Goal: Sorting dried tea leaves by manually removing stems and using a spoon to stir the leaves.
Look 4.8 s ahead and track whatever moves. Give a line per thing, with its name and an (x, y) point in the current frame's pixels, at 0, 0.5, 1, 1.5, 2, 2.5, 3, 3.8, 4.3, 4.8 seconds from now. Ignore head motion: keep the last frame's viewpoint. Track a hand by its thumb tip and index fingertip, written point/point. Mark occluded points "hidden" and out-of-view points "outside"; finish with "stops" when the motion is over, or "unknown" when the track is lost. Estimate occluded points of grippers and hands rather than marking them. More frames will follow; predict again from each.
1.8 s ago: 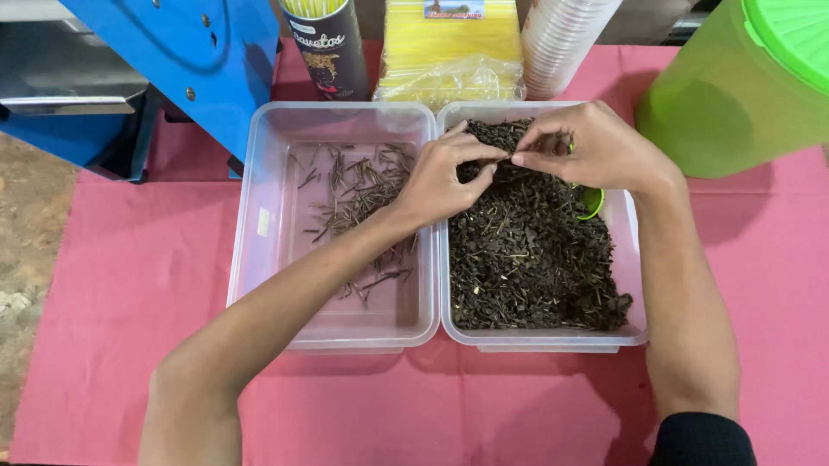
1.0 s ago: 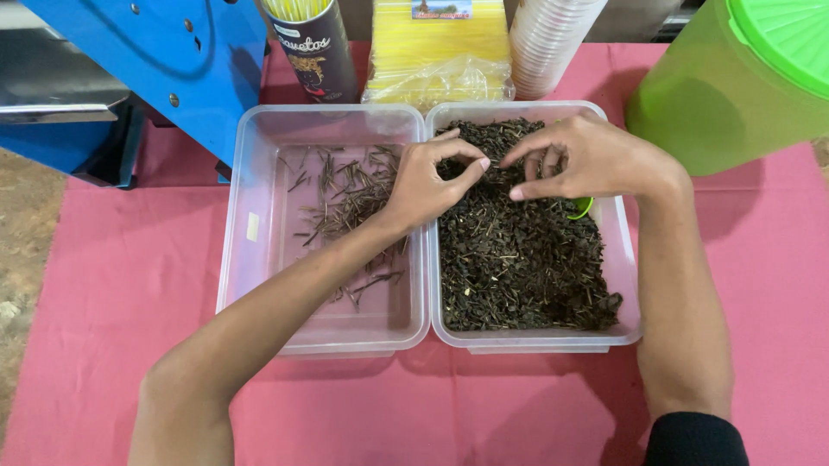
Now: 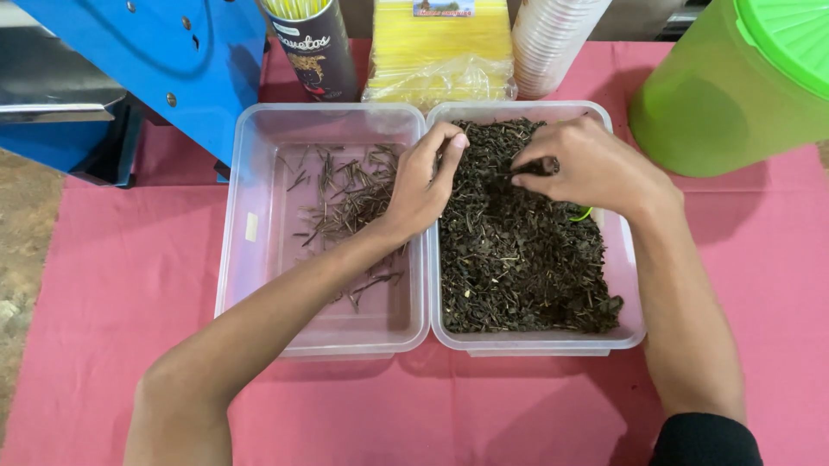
green plastic spoon: (583, 214) (583, 214) (573, 178) (587, 178) (570, 131) (580, 151) (568, 195) (584, 197) (556, 228) (563, 187)
left hand: (462, 139)/(466, 149) (465, 145)/(472, 143) (474, 152)/(480, 148) (474, 151)/(481, 148) (473, 151)/(478, 151) (474, 153)/(480, 148) stops
right hand: (518, 181)/(513, 173) (548, 162)/(552, 143) (585, 169)/(570, 137) (581, 174)/(581, 162) (577, 135)/(568, 121) (578, 156)/(583, 155) (557, 189)/(603, 190) (584, 180)/(600, 187) (545, 226)/(575, 231) (555, 174)/(576, 185)

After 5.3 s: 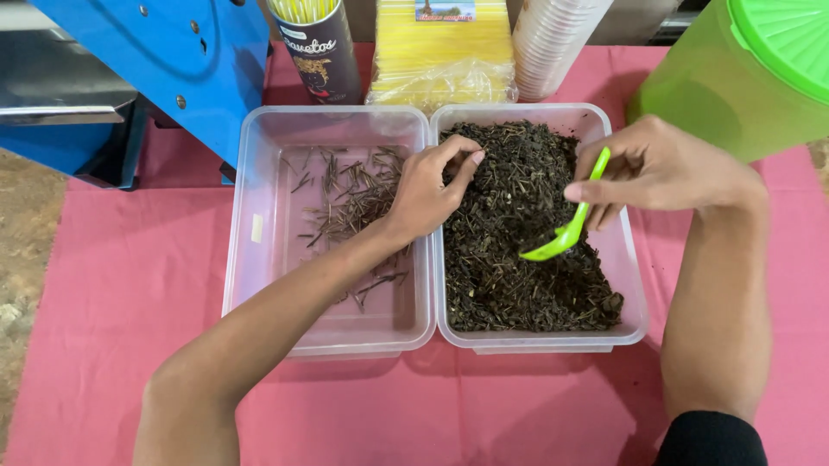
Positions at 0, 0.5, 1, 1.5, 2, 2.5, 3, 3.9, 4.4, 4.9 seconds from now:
green plastic spoon: (571, 223) (585, 215) (567, 183) (558, 163) (543, 123) (551, 164) stops
left hand: (482, 157)/(483, 151) (481, 158)/(484, 154) (502, 192)/(505, 185) (497, 178)/(499, 175) (496, 176)/(496, 171) (493, 178)/(501, 173) (489, 176)/(496, 170) (489, 171)/(496, 164) (489, 174)/(497, 166) (486, 180)/(494, 171)
right hand: (573, 203)/(582, 211) (582, 190)/(622, 186) (563, 170)/(566, 163) (570, 130)/(593, 148) (551, 108)/(559, 105) (539, 157)/(547, 149) (528, 197)/(524, 186) (505, 183)/(500, 170) (507, 180)/(500, 160) (516, 168)/(502, 151)

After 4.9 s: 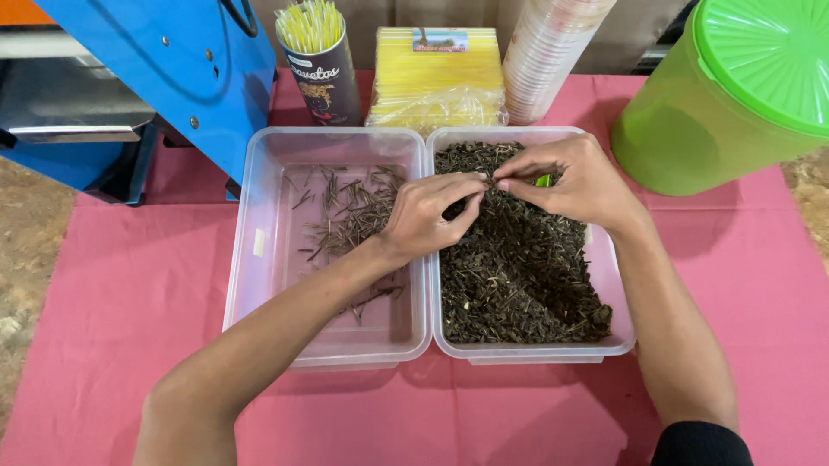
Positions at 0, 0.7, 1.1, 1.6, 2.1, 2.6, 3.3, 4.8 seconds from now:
thin dried tea stem: (491, 183) (491, 185) (494, 190) (493, 192) (489, 189) (488, 192) (487, 190) (472, 210)
left hand: (480, 196)/(488, 188) (478, 191)/(486, 180) (481, 193)/(487, 191) (486, 195)/(492, 194) (484, 198)/(486, 191) (480, 191)/(489, 187) (483, 195)/(487, 189) (477, 213)/(480, 202)
right hand: (508, 185)/(495, 169) (504, 190)/(494, 182) (503, 193)/(508, 186) (504, 194)/(501, 187) (499, 197)/(492, 185) (498, 198)/(490, 188) (494, 192)/(487, 184) (483, 219)/(476, 206)

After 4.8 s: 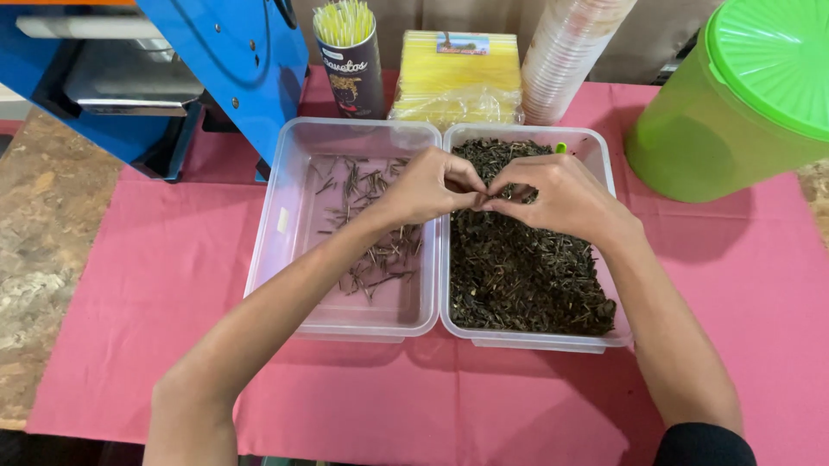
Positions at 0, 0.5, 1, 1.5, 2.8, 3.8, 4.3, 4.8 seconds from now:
green plastic spoon: (560, 150) (560, 150) (560, 150) (560, 150) (549, 180) (578, 149) (558, 150) (552, 141)
thin dried tea stem: (483, 199) (430, 178) (421, 206) (389, 199) hidden hidden hidden hidden
left hand: (488, 203)/(492, 193) (428, 187)/(433, 183) (424, 201)/(436, 144) (387, 192)/(408, 166) (509, 182)/(504, 175) (510, 177)/(514, 167) (519, 179)/(523, 179) (504, 175)/(511, 171)
right hand: (493, 207)/(487, 195) (486, 211)/(485, 204) (426, 218)/(413, 178) (400, 199)/(394, 192) (546, 166)/(561, 152) (581, 137)/(593, 144) (544, 157)/(550, 160) (568, 152)/(558, 117)

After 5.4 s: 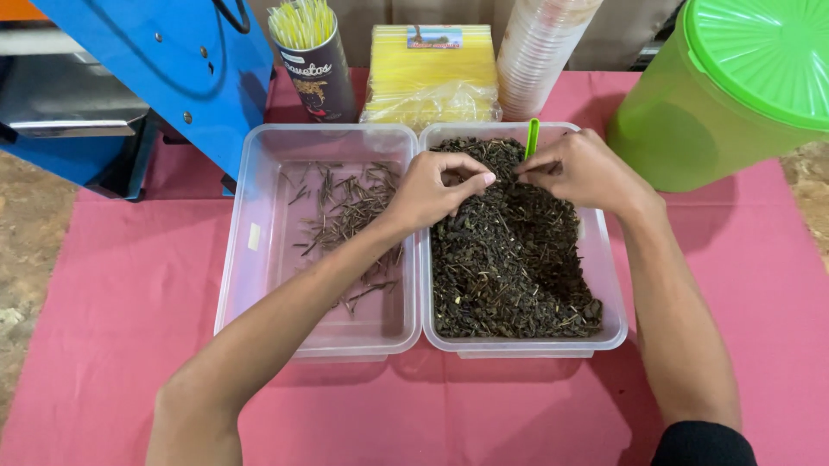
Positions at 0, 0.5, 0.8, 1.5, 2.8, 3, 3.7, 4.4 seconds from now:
small tea leaf sprig: hidden hidden (536, 193) (495, 181) (498, 181) (499, 180) (494, 181) (501, 177)
right hand: (524, 183)/(513, 175) (538, 192)/(534, 175) (538, 201)/(534, 193) (502, 189)/(495, 180) (512, 186)/(504, 180) (510, 182)/(507, 176) (496, 194)/(494, 180) (515, 182)/(512, 165)

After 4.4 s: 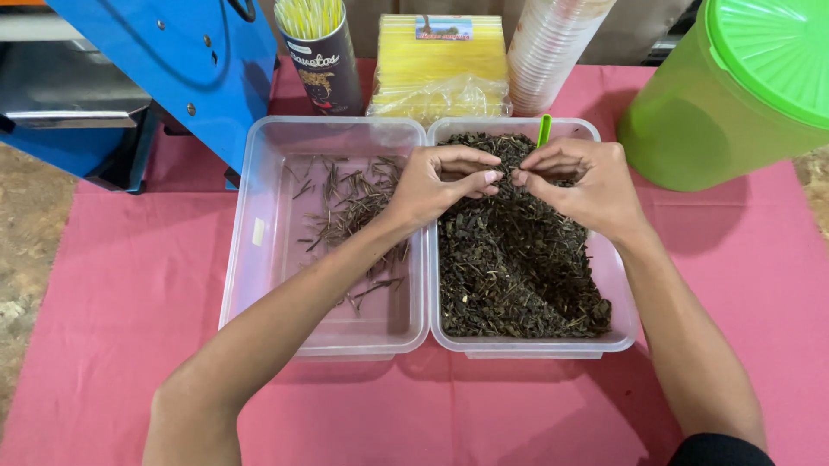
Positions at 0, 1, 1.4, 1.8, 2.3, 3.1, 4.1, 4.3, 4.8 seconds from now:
small tea leaf sprig: (510, 173) (500, 179) (502, 176) (498, 191) (502, 187) (503, 179) (500, 182) (503, 178) (498, 187)
left hand: (498, 178)/(502, 158) (497, 179)/(501, 165) (498, 187)/(500, 133) (498, 199)/(510, 149) (498, 191)/(510, 176) (497, 184)/(503, 171) (494, 178)/(506, 168) (493, 179)/(505, 168) (495, 196)/(505, 186)
right hand: (524, 179)/(522, 162) (501, 184)/(501, 176) (509, 174)/(502, 167) (505, 185)/(497, 183) (515, 186)/(506, 168) (530, 211)/(522, 202) (505, 193)/(505, 193) (512, 185)/(509, 176) (510, 186)/(499, 185)

